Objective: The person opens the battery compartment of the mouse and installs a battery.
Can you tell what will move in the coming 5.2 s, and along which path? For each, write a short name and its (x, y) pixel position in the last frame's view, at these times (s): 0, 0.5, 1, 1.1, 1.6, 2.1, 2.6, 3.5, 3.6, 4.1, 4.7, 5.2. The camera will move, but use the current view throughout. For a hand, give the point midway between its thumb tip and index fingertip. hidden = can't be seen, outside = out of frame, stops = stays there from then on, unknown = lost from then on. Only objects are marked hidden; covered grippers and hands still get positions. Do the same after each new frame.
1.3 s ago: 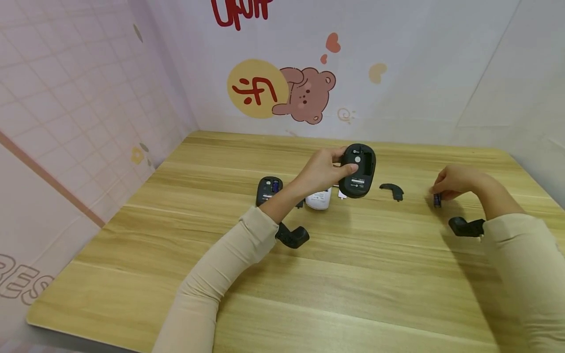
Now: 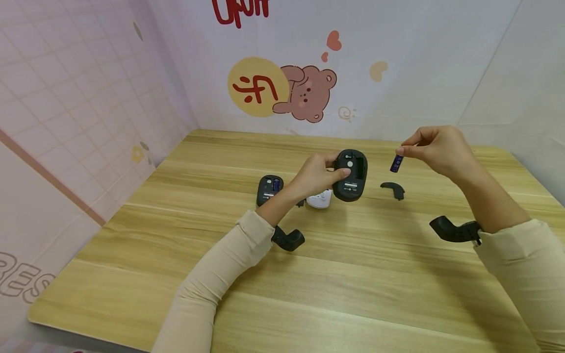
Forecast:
black wireless mouse: (350, 176) (352, 176) (355, 179) (356, 180) (355, 176) (354, 175) (355, 172) (352, 169) (352, 170) (353, 171) (357, 174) (371, 170)
dark blue battery: (397, 163) (383, 161) (373, 159) (372, 161) (366, 168) (364, 169) (365, 166) (361, 163) (361, 164) (361, 165) (366, 168) (378, 165)
left hand: (352, 163) (353, 164) (357, 167) (359, 168) (357, 164) (356, 162) (356, 159) (350, 155) (351, 156) (353, 157) (357, 162) (371, 159)
right hand: (402, 151) (388, 149) (379, 147) (377, 148) (368, 155) (366, 159) (368, 156) (364, 151) (364, 152) (364, 154) (369, 156) (396, 130)

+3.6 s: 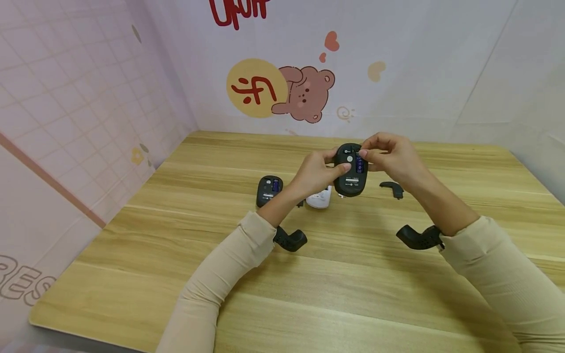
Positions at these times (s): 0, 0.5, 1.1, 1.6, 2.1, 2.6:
black wireless mouse: (350, 170) (351, 171) (355, 174) (370, 169) (372, 180) (372, 186)
dark blue battery: (359, 164) (359, 165) (364, 168) (377, 164) (379, 176) (378, 182)
left hand: (349, 156) (351, 157) (355, 162) (369, 158) (375, 167) (376, 176)
right hand: (362, 152) (362, 154) (367, 156) (394, 130) (401, 131) (401, 135)

